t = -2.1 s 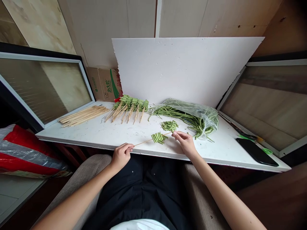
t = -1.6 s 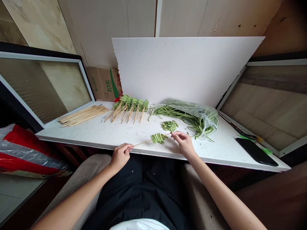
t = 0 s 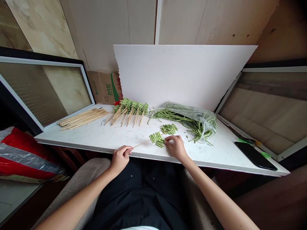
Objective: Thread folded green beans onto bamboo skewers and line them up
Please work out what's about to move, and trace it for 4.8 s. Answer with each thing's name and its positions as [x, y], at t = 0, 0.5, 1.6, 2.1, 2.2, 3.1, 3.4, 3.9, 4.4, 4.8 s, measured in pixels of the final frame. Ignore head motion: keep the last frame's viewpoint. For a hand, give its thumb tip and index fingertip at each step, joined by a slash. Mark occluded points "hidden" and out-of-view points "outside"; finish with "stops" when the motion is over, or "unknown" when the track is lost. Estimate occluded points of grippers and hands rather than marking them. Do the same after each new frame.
short green bean piece: [164, 141] [172, 135] stops
right hand: [165, 140]/[165, 139] [173, 135]/[170, 135] [173, 136]/[171, 135] [174, 136]/[172, 137] stops

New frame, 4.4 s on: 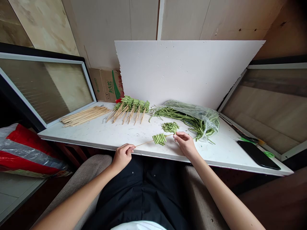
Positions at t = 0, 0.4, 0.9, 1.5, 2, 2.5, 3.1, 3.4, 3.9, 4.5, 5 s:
bamboo skewer with green bean pieces: [155, 139] [155, 139] [155, 140] [155, 140] [154, 140] [154, 141] [151, 134] [149, 134] [146, 126] [153, 139] [153, 139]
short green bean piece: [174, 134] [174, 134] [174, 134] [174, 135] [172, 135] [164, 139] [160, 131] [159, 130] [156, 120] hidden hidden
short green bean piece: hidden hidden hidden hidden hidden hidden hidden hidden [164, 136] [172, 134] [172, 134]
left hand: [131, 147]/[135, 148] [131, 147]/[135, 149] [131, 147]/[135, 149] [131, 147]/[135, 149] [130, 148]/[135, 150] [129, 148]/[135, 150] [129, 144]/[132, 145] [128, 143]/[131, 144] [124, 138]/[128, 139] [130, 145]/[132, 147] [130, 145]/[133, 147]
right hand: [175, 136]/[176, 134] [174, 136]/[175, 134] [174, 137]/[175, 134] [176, 135]/[175, 135] [173, 135]/[173, 136] [165, 138]/[166, 141] [172, 136]/[169, 134] [167, 135]/[165, 133] [163, 134]/[164, 133] [175, 134]/[172, 134] [175, 135]/[172, 135]

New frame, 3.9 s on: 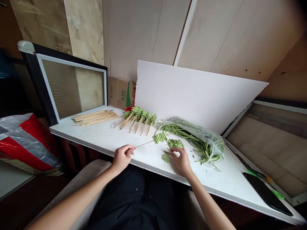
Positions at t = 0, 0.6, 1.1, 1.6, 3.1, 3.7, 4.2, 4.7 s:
bamboo skewer with green bean pieces: [154, 140] [159, 153] [159, 153] [159, 154] [159, 155] [157, 150] [154, 146] [156, 149]
short green bean piece: [169, 153] [179, 152] [179, 152] [179, 153] [177, 154] [169, 148] [166, 144] hidden
short green bean piece: hidden hidden hidden hidden hidden hidden [168, 155] [175, 150]
left hand: [132, 148]/[135, 150] [136, 155]/[138, 158] [136, 156]/[138, 158] [135, 156]/[138, 158] [134, 158]/[139, 160] [134, 154]/[137, 156] stops
right hand: [169, 151]/[169, 150] [182, 153]/[178, 152] [182, 154]/[179, 153] [181, 154]/[178, 153] [179, 153]/[178, 155] [175, 153]/[173, 152] [169, 153]/[168, 154] [177, 150]/[175, 150]

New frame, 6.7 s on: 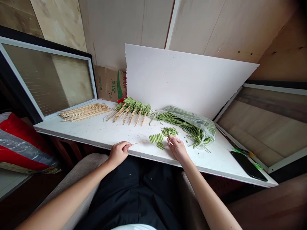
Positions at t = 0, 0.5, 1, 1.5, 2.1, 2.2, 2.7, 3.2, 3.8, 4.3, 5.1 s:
short green bean piece: [169, 137] [168, 138] [170, 137] [165, 138] [163, 134] [163, 135] hidden hidden hidden hidden hidden
short green bean piece: hidden hidden hidden hidden [160, 144] [160, 143] [170, 137] stops
right hand: [171, 136]/[170, 140] [169, 136]/[168, 139] [171, 135]/[170, 137] [166, 138]/[165, 140] [160, 144]/[160, 143] [160, 144]/[161, 143] [169, 136]/[167, 136] [171, 137]/[170, 135] stops

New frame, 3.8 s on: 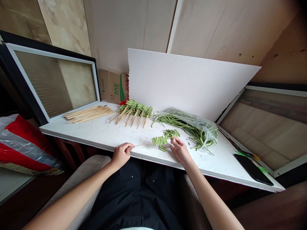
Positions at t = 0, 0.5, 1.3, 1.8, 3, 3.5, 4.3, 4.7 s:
short green bean piece: [172, 140] [172, 140] [172, 139] [172, 139] [169, 140] [165, 136] hidden hidden
short green bean piece: hidden hidden hidden hidden hidden [163, 147] [169, 139] [172, 140]
right hand: [173, 140]/[173, 137] [173, 140]/[174, 137] [172, 140]/[174, 138] [172, 139]/[173, 138] [171, 140]/[169, 140] [171, 140]/[168, 137] [169, 141]/[166, 139] [173, 139]/[170, 139]

